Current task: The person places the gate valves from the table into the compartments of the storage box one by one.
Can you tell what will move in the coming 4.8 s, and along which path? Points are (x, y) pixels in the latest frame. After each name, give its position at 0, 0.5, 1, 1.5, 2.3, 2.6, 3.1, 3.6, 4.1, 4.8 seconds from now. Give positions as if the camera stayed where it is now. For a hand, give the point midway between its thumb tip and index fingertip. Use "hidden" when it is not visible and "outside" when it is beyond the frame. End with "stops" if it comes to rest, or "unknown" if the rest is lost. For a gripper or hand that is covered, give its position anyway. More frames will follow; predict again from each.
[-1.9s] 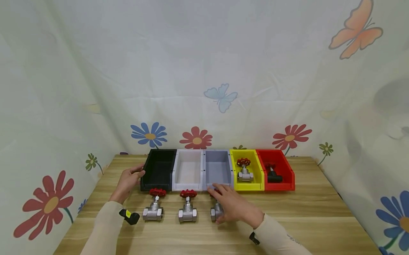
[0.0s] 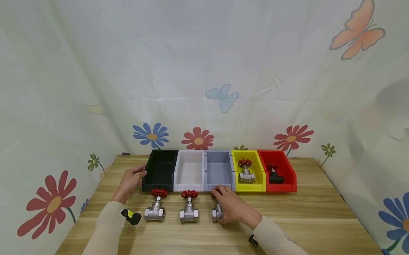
silver gate valve with red handwheel: (221, 208) (221, 207) (222, 206) (223, 201) (220, 189) (220, 181) (222, 174) (222, 168) (221, 165) (219, 166)
right hand: (210, 204) (210, 204) (211, 202) (212, 199) (210, 187) (211, 180) (213, 172) (213, 166) (212, 164) (209, 165)

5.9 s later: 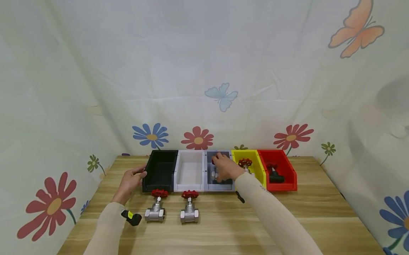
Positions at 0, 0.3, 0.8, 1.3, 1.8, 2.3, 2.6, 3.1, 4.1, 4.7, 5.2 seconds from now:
right hand: (210, 169) (210, 170) (209, 170) (209, 169) (207, 167) (207, 165) (210, 162) (221, 158) (255, 153) (269, 155) (279, 156)

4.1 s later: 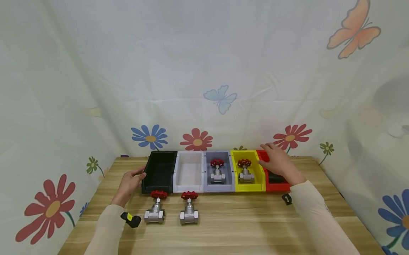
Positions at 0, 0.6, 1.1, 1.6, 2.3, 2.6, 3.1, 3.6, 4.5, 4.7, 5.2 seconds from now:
right hand: (254, 153) (268, 155) (278, 156) (287, 160) (287, 167) (284, 167) (282, 166) stops

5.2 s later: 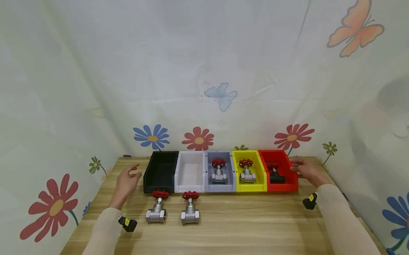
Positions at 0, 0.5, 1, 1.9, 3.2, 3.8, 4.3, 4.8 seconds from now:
left hand: (138, 166) (140, 163) (150, 165) (168, 177) (194, 201) (194, 205) stops

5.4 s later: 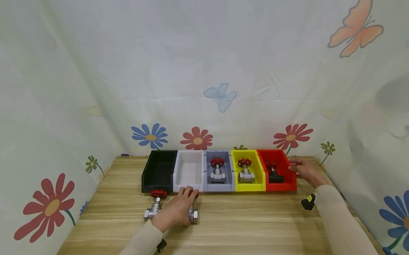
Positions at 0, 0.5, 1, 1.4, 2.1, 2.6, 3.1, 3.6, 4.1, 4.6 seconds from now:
silver gate valve with red handwheel: (189, 208) (189, 208) (189, 208) (188, 206) (188, 199) (188, 192) (187, 185) (186, 178) (187, 171) (189, 167)
left hand: (191, 204) (191, 204) (191, 205) (191, 203) (190, 197) (189, 191) (188, 185) (187, 177) (188, 171) (189, 167)

